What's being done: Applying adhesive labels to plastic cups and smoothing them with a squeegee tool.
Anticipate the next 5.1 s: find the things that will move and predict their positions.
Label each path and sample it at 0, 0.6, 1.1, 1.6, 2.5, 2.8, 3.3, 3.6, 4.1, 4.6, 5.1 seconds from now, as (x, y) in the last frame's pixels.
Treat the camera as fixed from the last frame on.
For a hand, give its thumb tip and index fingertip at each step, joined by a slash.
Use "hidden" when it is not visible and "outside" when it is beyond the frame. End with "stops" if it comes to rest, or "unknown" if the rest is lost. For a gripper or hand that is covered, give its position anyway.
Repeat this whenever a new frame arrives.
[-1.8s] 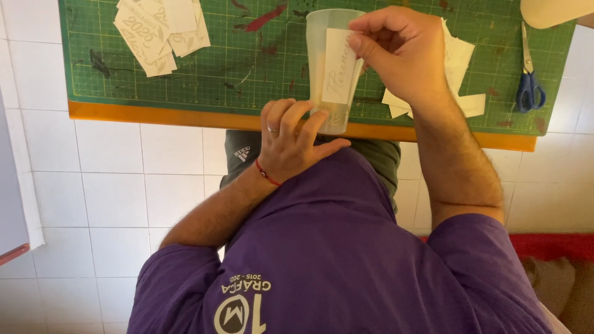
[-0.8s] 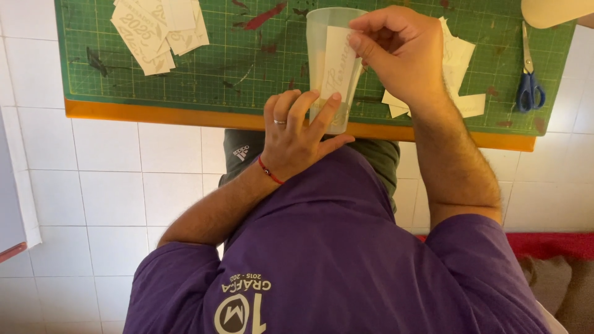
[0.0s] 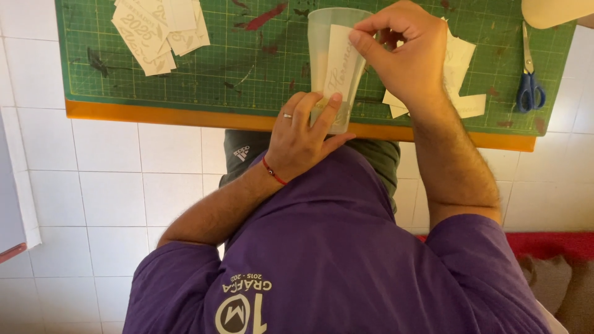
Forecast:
translucent plastic cup with gold lettering: (335, 68) (335, 68) (336, 68) (337, 69) (339, 68) (337, 67) (338, 67) (340, 69) (344, 68) (322, 57) (341, 72)
white name decal transfer strip: (342, 63) (341, 63) (339, 61) (344, 61) (350, 62) (343, 61) (341, 61) (347, 63) (350, 64) (325, 55) (347, 79)
yellow squeegee with black edge: (324, 75) (324, 75) (324, 75) (324, 75) (324, 75) (324, 75) (324, 75) (324, 75) (334, 80) (344, 84) (356, 110)
left hand: (356, 133)/(337, 97) (357, 132)/(338, 97) (354, 128)/(337, 95) (355, 127)/(341, 99) (356, 128)/(333, 117) (353, 126)/(329, 114) (350, 128)/(326, 114) (352, 124)/(331, 109) (346, 115)/(325, 82) (317, 107)/(294, 73) (315, 118)/(315, 70)
right hand: (354, 32)/(359, 33) (352, 31)/(357, 31) (329, 93)/(360, 6) (354, 35)/(362, 25) (341, 62)/(367, 27) (337, 78)/(358, 22) (348, 52)/(356, 8) (347, 85)/(367, 8) (366, 49)/(380, 29) (323, 103)/(353, 59) (336, 109)/(359, 101)

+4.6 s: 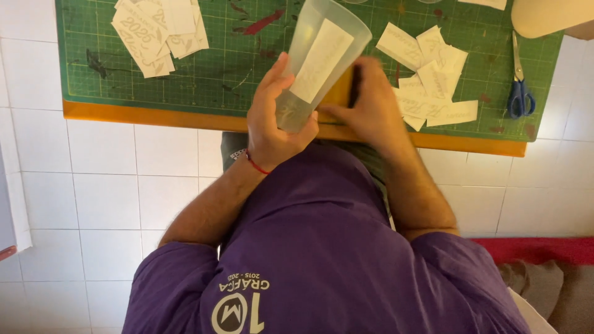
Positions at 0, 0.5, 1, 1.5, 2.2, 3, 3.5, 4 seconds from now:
translucent plastic cup with gold lettering: (317, 63) (336, 78) (338, 77) (340, 81) (338, 79) (336, 76) (324, 66) (371, 93)
white name decal transfer strip: (321, 61) (342, 84) (341, 87) (346, 93) (345, 96) (341, 80) (328, 67) (367, 110)
yellow squeegee with black edge: (340, 89) (351, 114) (388, 87) (353, 104) (388, 77) (379, 85) (406, 82) (396, 64)
left hand: (313, 111)/(290, 78) (311, 122)/(311, 75) (313, 122)/(311, 74) (310, 118)/(315, 81) (319, 122)/(312, 74) (318, 126)/(305, 66) (318, 117)/(281, 62) (357, 154)/(329, 105)
right hand: (319, 108)/(348, 65) (332, 113)/(354, 106) (373, 79)/(399, 84) (340, 102)/(363, 96) (367, 76)/(391, 86) (363, 85)/(383, 90) (406, 82)/(418, 92) (382, 117)/(417, 38)

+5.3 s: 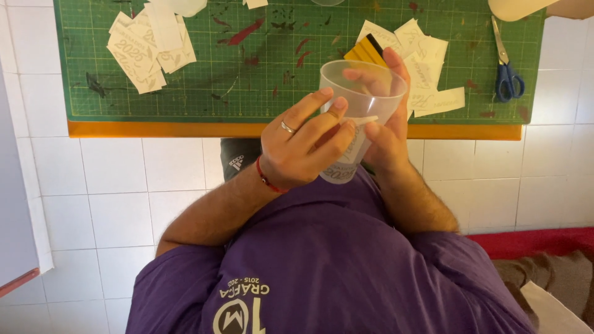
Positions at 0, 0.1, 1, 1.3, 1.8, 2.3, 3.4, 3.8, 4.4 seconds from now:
translucent plastic cup with gold lettering: (356, 119) (356, 122) (365, 112) (360, 104) (377, 94) (379, 93) (401, 78) (398, 81) (402, 103)
white name decal transfer strip: (355, 137) (357, 138) (356, 135) (350, 132) (347, 131) (339, 135) (343, 107) (349, 112) (300, 76)
left hand: (343, 120)/(350, 125) (348, 117)/(352, 127) (347, 137)/(343, 149) (327, 144)/(308, 71) (364, 124)/(353, 69) (348, 134)/(345, 71) (355, 118)/(341, 114) (343, 114)/(342, 117) (291, 81)/(293, 82)
right hand: (371, 125)/(388, 54) (391, 129)/(384, 56) (360, 141)/(406, 40) (351, 135)/(409, 38) (391, 138)/(431, 45) (412, 109)/(424, 30) (413, 106)/(473, 39) (410, 104)/(468, 36) (448, 113)/(402, 58)

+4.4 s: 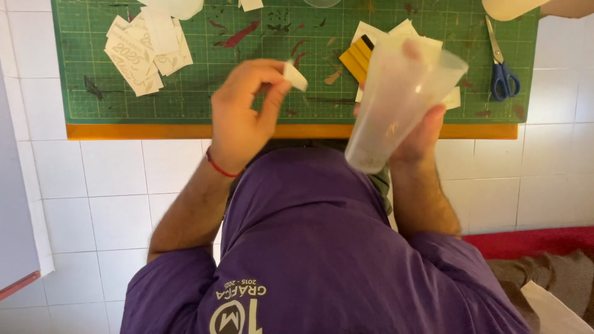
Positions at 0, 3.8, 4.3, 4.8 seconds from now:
yellow squeegee with black edge: (361, 58) (361, 58) (325, 88) (300, 87)
plain translucent plastic cup: hidden outside (365, 58) (319, 76)
left hand: (286, 81)/(288, 82) (392, 54)/outside (326, 117)/(318, 57) (308, 117)/(274, 49)
right hand: (442, 112)/(396, 57) outside (369, 140)/(417, 80) (304, 134)/(326, 106)

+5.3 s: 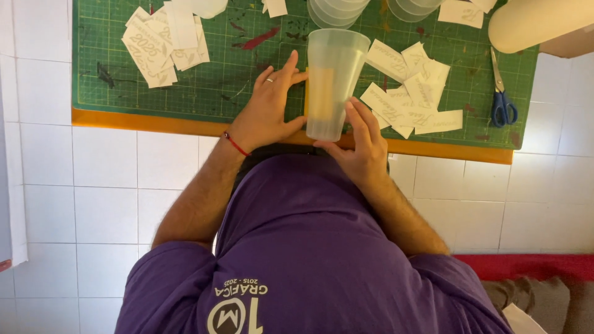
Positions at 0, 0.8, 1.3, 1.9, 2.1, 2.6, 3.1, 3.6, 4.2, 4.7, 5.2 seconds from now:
gold 2025 decal label: (182, 26) (182, 26) (182, 27) (247, 64) (324, 126) (355, 156) (359, 132) (368, 132) (375, 144) (374, 134) (370, 114)
white label backing paper: hidden hidden hidden hidden hidden hidden hidden hidden hidden (356, 150) (354, 133)
left hand: (310, 119)/(294, 54) (306, 114)/(294, 55) (217, 54)/(194, 21) (213, 60)/(205, 47) (293, 103)/(290, 93) (329, 137)/(337, 134) (372, 150)/(371, 140) (365, 151)/(366, 147) (346, 142)/(349, 137) (358, 142)/(345, 128) (353, 131)/(355, 110)
right hand: (314, 141)/(348, 105) (321, 133)/(347, 105) (327, 140)/(360, 108) (363, 144)/(374, 122) (341, 153)/(361, 106) (352, 163)/(348, 144) (357, 158)/(357, 138) (361, 150)/(364, 146) (351, 150)/(359, 149) (365, 142)/(387, 152) (359, 138)/(386, 140)

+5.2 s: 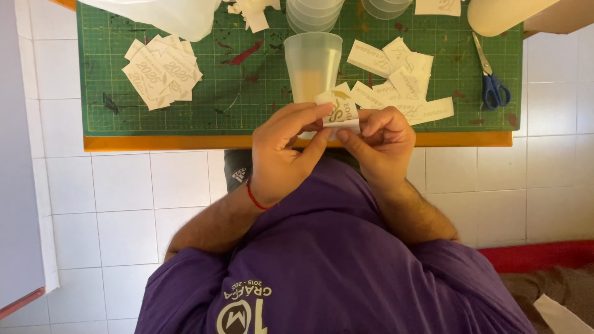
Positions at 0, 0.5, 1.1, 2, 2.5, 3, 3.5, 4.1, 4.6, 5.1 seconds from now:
gold 2025 decal label: (338, 107) (338, 110) (343, 115) (334, 103) (276, 80) (245, 102) (316, 132) (322, 125) (318, 125) (316, 124)
white label backing paper: (340, 130) (342, 134) (338, 140) (335, 145) (332, 121) hidden hidden hidden hidden hidden
left hand: (331, 126)/(328, 105) (335, 134)/(331, 105) (333, 132)/(335, 112) (327, 131)/(321, 86) (303, 134)/(251, 83) (262, 140)/(219, 97) (283, 150)/(304, 103) (304, 120)/(298, 117) (299, 118)/(296, 122) (298, 119)/(296, 123)
right hand: (344, 134)/(371, 134) (346, 127)/(351, 111) (337, 133)/(340, 125) (336, 137)/(345, 117) (334, 127)/(338, 108) (290, 4)/(280, 0) (331, 116)/(334, 103) (343, 120)/(349, 115) (334, 121)/(347, 100) (333, 120)/(346, 101)

